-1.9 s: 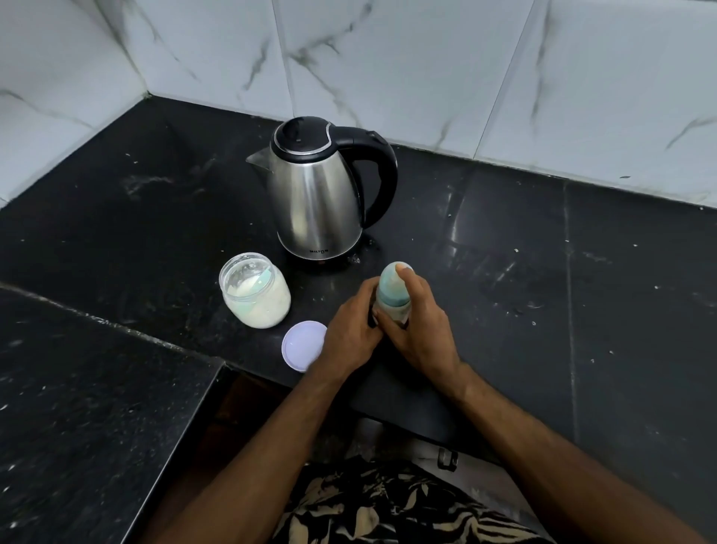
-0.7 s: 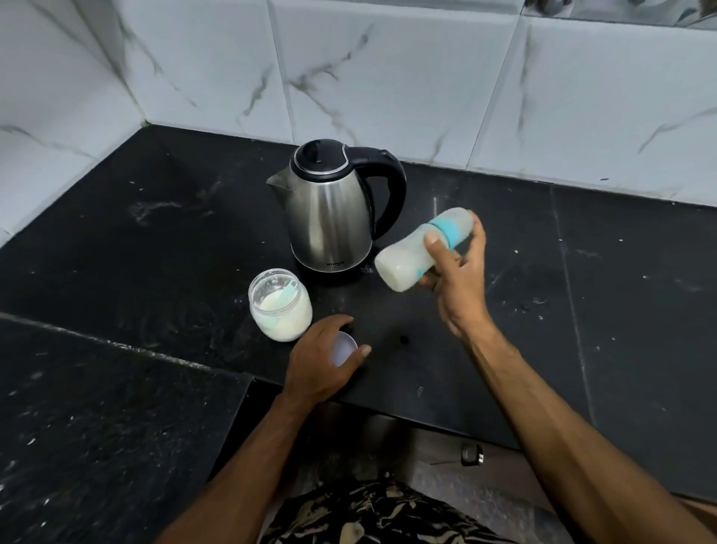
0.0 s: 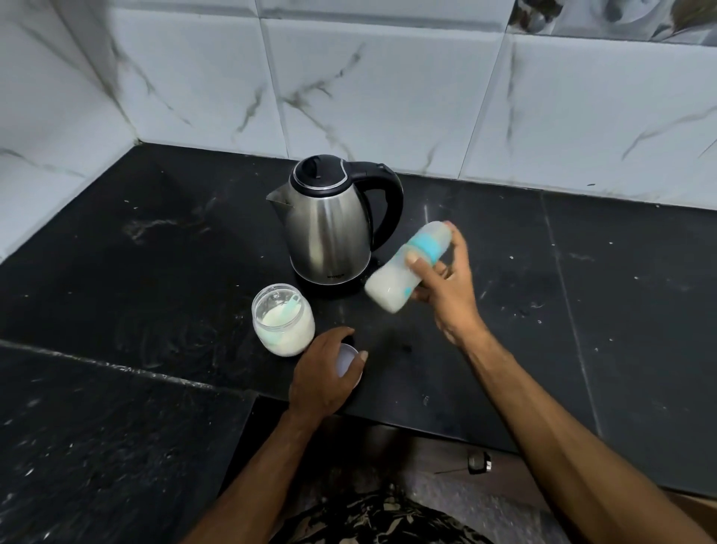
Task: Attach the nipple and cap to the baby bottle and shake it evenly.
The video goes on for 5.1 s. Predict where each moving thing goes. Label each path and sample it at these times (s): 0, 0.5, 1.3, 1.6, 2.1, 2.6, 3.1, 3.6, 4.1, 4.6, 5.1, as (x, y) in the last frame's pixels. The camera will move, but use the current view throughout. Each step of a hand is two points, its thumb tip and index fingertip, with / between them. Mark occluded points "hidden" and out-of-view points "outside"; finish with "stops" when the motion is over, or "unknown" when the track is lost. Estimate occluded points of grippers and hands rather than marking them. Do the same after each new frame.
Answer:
baby bottle with teal collar and clear cap: (408, 266) (397, 281) (379, 315) (393, 284) (382, 315) (401, 271) (388, 285) (378, 310) (418, 260) (377, 318) (386, 292)
right hand: (406, 258)/(437, 226) (396, 274)/(424, 233) (375, 314)/(390, 258) (391, 282)/(418, 235) (378, 320)/(389, 257) (399, 264)/(428, 225) (386, 282)/(414, 235) (374, 313)/(389, 254) (415, 254)/(444, 225) (377, 316)/(393, 256) (384, 291)/(407, 241)

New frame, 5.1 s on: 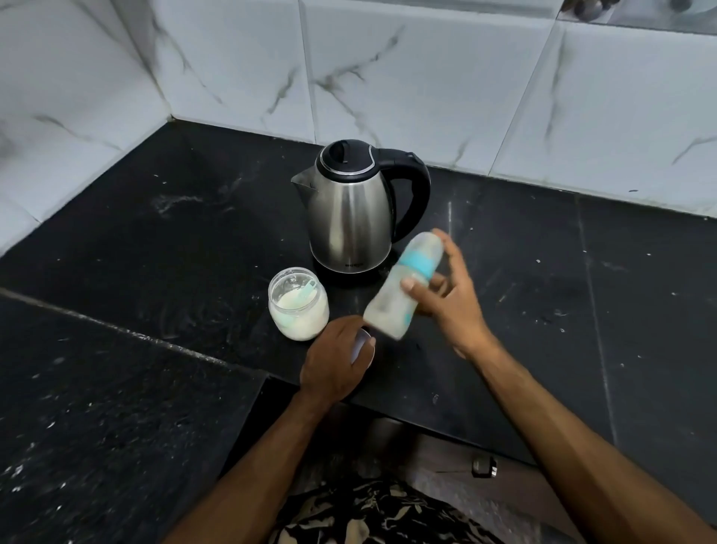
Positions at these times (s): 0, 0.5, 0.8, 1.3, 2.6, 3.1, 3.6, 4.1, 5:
baby bottle with teal collar and clear cap: (404, 285) (435, 257) (406, 287) (430, 263) (384, 320) (399, 289) (412, 268) (382, 320) (411, 276)
right hand: (402, 283)/(431, 234) (433, 250)/(465, 221) (404, 281)/(432, 235) (428, 258)/(461, 222) (382, 321)/(398, 260) (398, 284)/(424, 235) (410, 262)/(439, 229) (378, 322)/(395, 260) (413, 270)/(438, 231)

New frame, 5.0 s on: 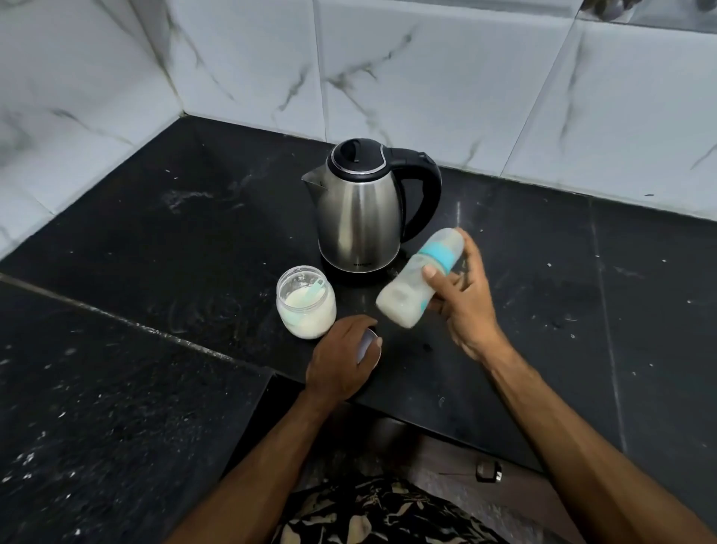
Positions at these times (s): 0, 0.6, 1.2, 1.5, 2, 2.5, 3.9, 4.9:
baby bottle with teal collar and clear cap: (420, 277) (391, 316) (427, 269) (409, 288) (429, 264) (391, 321) (418, 269) (410, 278)
right hand: (423, 271)/(449, 233) (390, 317)/(407, 257) (425, 266)/(458, 228) (409, 282)/(437, 236) (426, 258)/(458, 225) (386, 319)/(406, 259) (416, 262)/(446, 228) (410, 271)/(440, 230)

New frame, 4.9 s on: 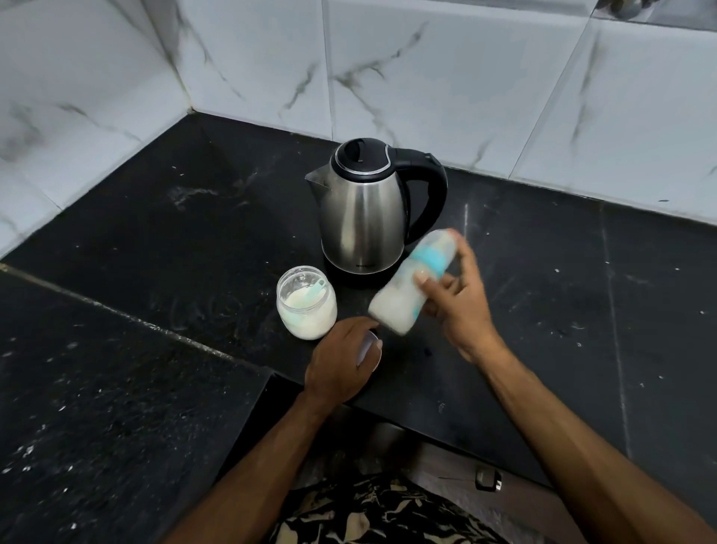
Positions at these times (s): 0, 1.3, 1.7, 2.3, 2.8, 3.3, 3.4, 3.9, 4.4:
baby bottle with teal collar and clear cap: (412, 282) (417, 285) (408, 292) (413, 286) (422, 272) (389, 322) (397, 308) (407, 287) (424, 275)
right hand: (412, 275)/(444, 233) (417, 276)/(450, 238) (408, 283)/(437, 241) (415, 279)/(445, 238) (421, 266)/(453, 235) (385, 318)/(407, 261) (391, 310)/(416, 251) (400, 291)/(436, 236) (419, 278)/(457, 224)

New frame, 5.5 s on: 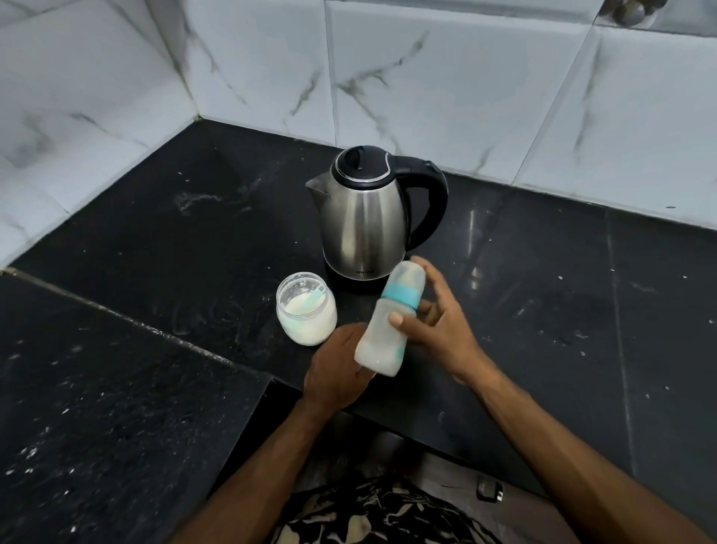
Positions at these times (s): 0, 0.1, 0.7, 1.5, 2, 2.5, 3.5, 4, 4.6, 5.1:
baby bottle with teal collar and clear cap: (391, 319) (417, 283) (383, 319) (384, 324) (413, 293) (418, 285) (403, 311) (431, 275) (395, 323) (402, 296)
right hand: (388, 317)/(409, 262) (421, 275)/(447, 241) (382, 315)/(405, 261) (380, 325)/(400, 266) (410, 284)/(443, 247) (416, 278)/(448, 244) (403, 300)/(428, 259) (429, 268)/(458, 242) (391, 324)/(412, 266) (396, 304)/(429, 245)

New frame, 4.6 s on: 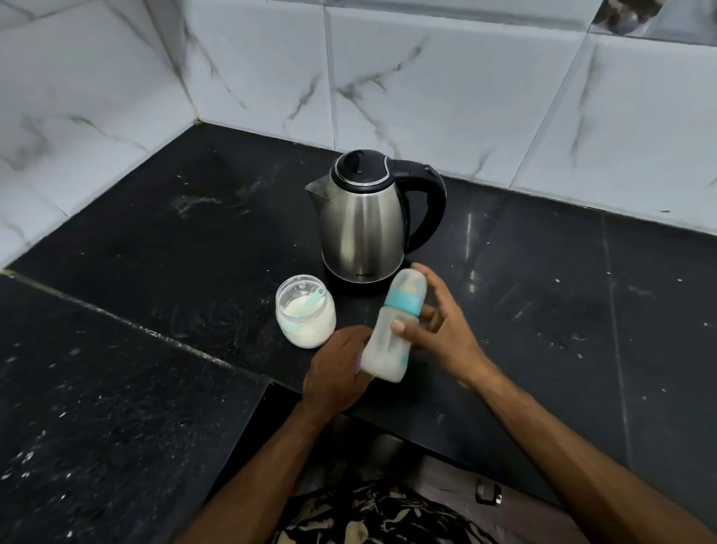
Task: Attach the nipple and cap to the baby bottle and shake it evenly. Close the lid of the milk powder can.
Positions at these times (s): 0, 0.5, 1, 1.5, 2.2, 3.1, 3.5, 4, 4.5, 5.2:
baby bottle with teal collar and clear cap: (394, 325) (402, 298) (398, 278) (399, 282) (396, 277) stops
round lavender lid: (360, 361) (360, 361) (360, 361) (362, 357) (358, 356) (306, 300) (286, 301) (285, 296) stops
left hand: (378, 359)/(371, 334) (377, 351)/(372, 333) (377, 348)/(372, 333) (378, 347)/(373, 333) (381, 372)/(359, 332) (294, 338)/(274, 321) (322, 330)/(283, 283) stops
right hand: (391, 326)/(411, 268) (395, 306)/(428, 248) (385, 297)/(407, 231) (387, 305)/(416, 241) (390, 360)/(394, 321) (315, 327)/(296, 268) (298, 321)/(274, 275) (284, 322)/(301, 270) (279, 313)/(301, 258) (275, 315)/(295, 259)

